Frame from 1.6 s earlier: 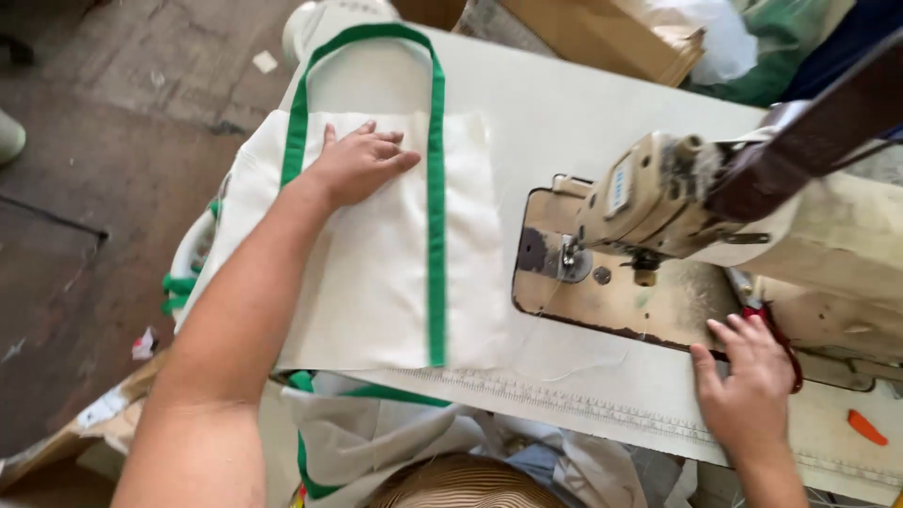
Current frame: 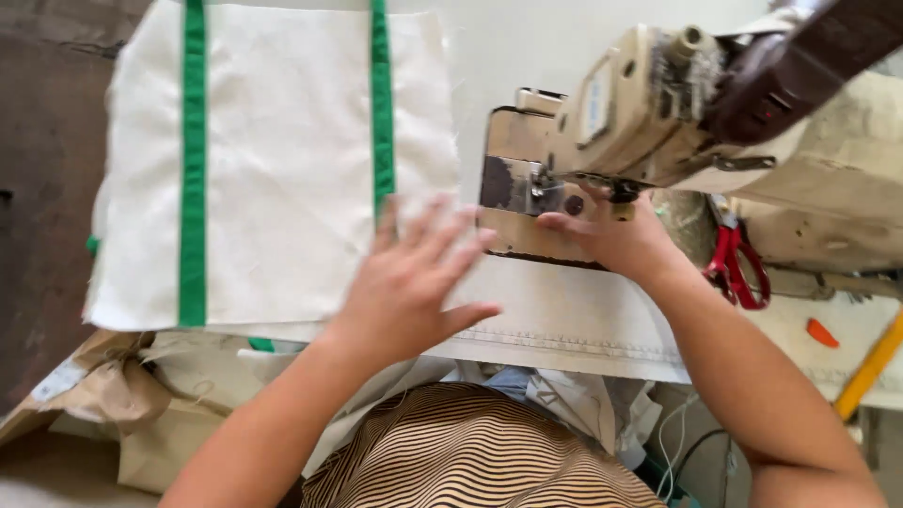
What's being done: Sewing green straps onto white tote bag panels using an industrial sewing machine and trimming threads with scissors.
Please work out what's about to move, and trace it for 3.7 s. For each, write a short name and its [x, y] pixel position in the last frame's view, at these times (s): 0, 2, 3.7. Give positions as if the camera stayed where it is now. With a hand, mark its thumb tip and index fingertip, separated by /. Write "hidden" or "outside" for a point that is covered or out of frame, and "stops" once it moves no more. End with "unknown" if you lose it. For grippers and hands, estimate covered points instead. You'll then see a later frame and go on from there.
white tote panel with green strap: [282, 169] [249, 215] outside
cream fabric sheet: hidden [209, 445] [196, 429]
left hand: [497, 308]/[481, 230] [187, 261]/[162, 269] [211, 395]/[210, 400]
right hand: [543, 215]/[581, 188] [606, 414]/[611, 388] unknown

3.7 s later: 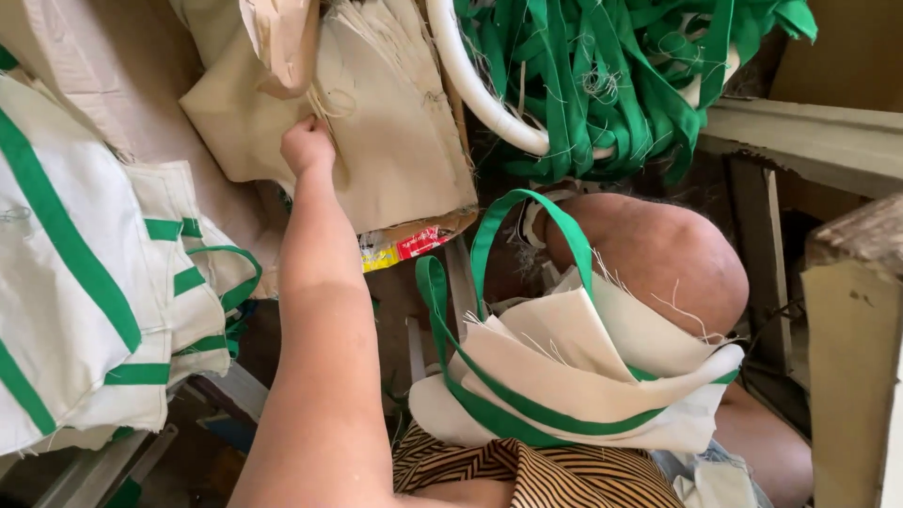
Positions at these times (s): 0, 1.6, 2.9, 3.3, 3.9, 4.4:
cream fabric sheet: [261, 120] [318, 135] outside outside outside outside
left hand: [321, 121]/[312, 120] [336, 110]/[330, 118] outside outside outside outside

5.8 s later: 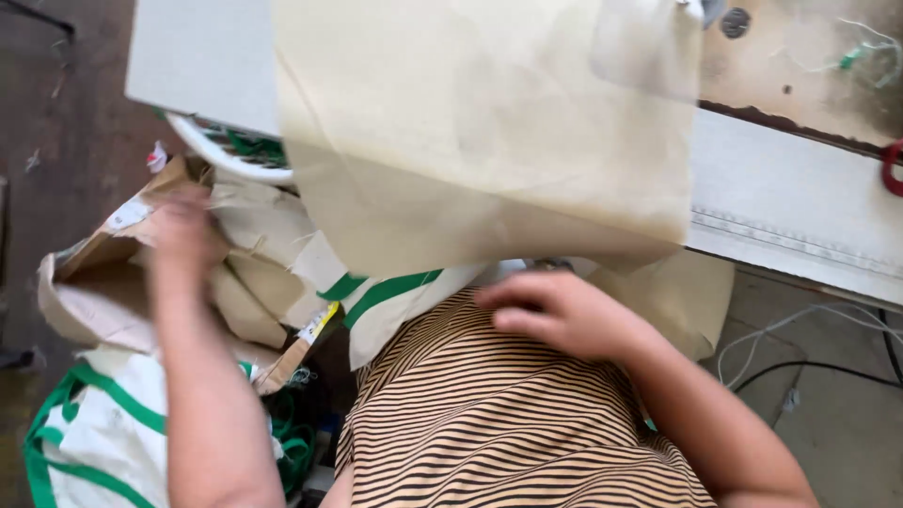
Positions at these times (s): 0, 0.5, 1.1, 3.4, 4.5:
white tote panel with green strap: [388, 296] [369, 270] [263, 290] [263, 190] [453, 71]
left hand: [200, 197]/[191, 188] [300, 289]/[295, 284] [80, 326]/[88, 304] outside outside
right hand: [501, 316]/[487, 290] [459, 301]/[439, 268] [607, 331]/[598, 274] [391, 254]/[380, 120] [736, 47]/outside

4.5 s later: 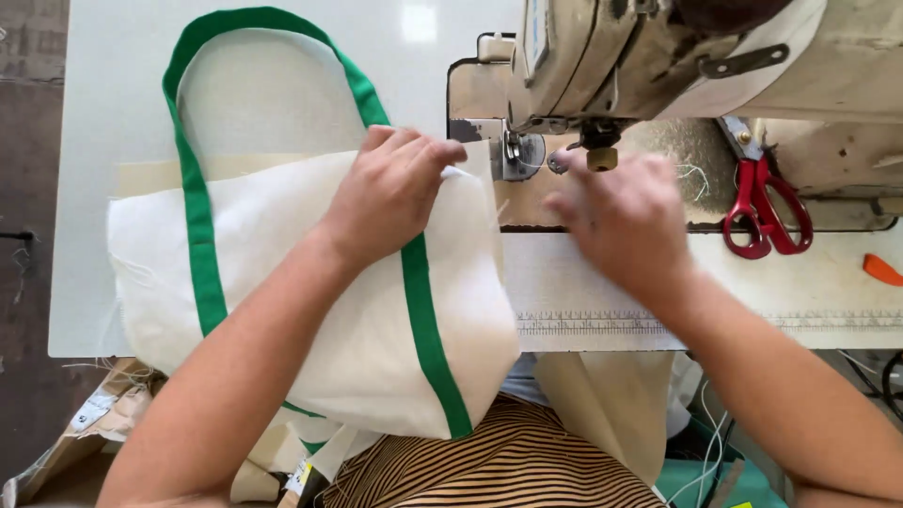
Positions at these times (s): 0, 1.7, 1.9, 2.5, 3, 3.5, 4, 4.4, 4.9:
white tote panel with green strap: [317, 289] [336, 289] [340, 290] [326, 282] [326, 273] [328, 271] stops
left hand: [447, 164]/[463, 153] [467, 171]/[493, 148] [477, 182]/[507, 175] [475, 170]/[500, 150] [472, 160]/[501, 115] [474, 166]/[493, 120] [474, 163]/[493, 126] [478, 164]/[497, 134] [476, 163]/[478, 162]
right hand: [556, 195]/[558, 153] [591, 474]/[736, 500] [832, 338]/[708, 213] [540, 183]/[556, 149] [544, 207]/[558, 187] [495, 288]/[501, 239] [492, 285]/[494, 207] stops

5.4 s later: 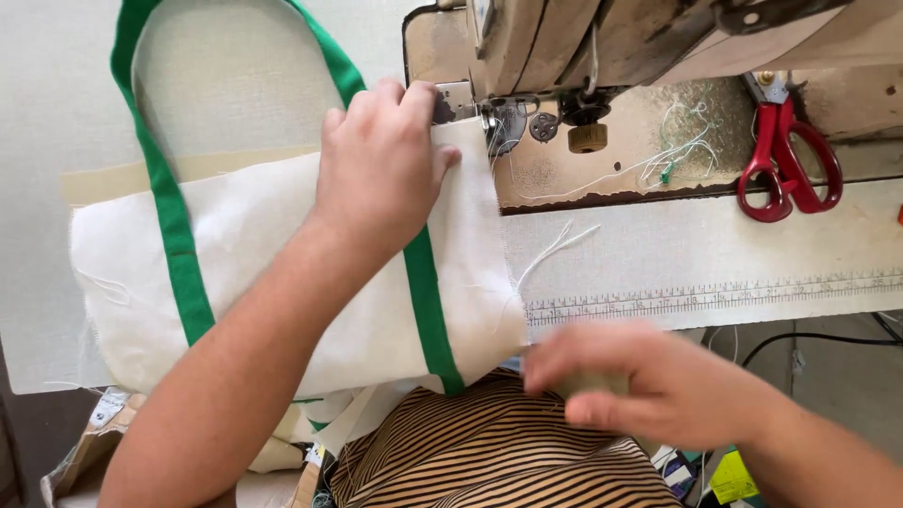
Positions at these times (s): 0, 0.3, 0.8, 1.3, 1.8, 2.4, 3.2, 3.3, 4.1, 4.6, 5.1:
cream fabric sheet: [212, 165] [212, 165] [212, 165] [212, 165] [212, 165] [220, 146] [101, 122] stops
white tote panel with green strap: [299, 268] [300, 265] [298, 268] [294, 270] [305, 267] [300, 260] [310, 244] [312, 244] [312, 231] [340, 221] [330, 221]
red-handled scissors: [779, 134] [779, 134] [779, 134] [779, 134] [779, 134] [779, 134] [779, 134] [779, 134] [779, 134] [775, 117] [763, 341]
left hand: [452, 158]/[423, 107] [447, 139]/[436, 137] [454, 139]/[446, 146] [457, 178]/[453, 151] [495, 195]/[471, 128] [500, 195]/[465, 116] [407, 216]/[373, 143] [248, 249]/[161, 215] [121, 324]/[103, 339] [95, 313]/[88, 324] [102, 289]/[92, 298]
right hand: [554, 398]/[523, 368] [493, 377]/[489, 356] [475, 401]/[470, 395] [496, 421]/[487, 396] [489, 229]/[492, 173] [504, 231]/[505, 161] [674, 372]/[653, 324] [616, 343]/[601, 290] [489, 407]/[489, 327] [772, 172]/[798, 141] [753, 361]/[743, 387]

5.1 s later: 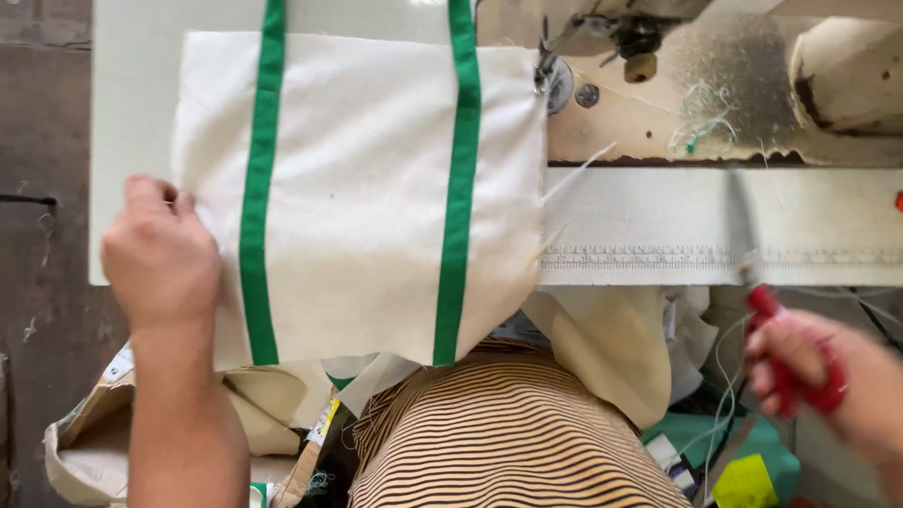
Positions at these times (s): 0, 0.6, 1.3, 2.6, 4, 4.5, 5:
cream fabric sheet: [216, 43] [216, 43] [216, 43] outside hidden hidden hidden
white tote panel with green strap: [360, 198] [338, 196] [334, 196] [346, 183] [356, 124] stops
red-handled scissors: [765, 303] [611, 303] [759, 195] [747, 146] [768, 148] outside [765, 91]
left hand: [178, 199]/[169, 205] [175, 197]/[163, 196] [180, 201]/[166, 200] [522, 220]/[518, 154] unknown
right hand: [756, 325]/[745, 352] [596, 337]/[578, 360] [715, 232]/[751, 244] [520, 254]/[531, 203] [756, 184]/[753, 213] [873, 64]/[889, 92] [754, 121]/[780, 118]

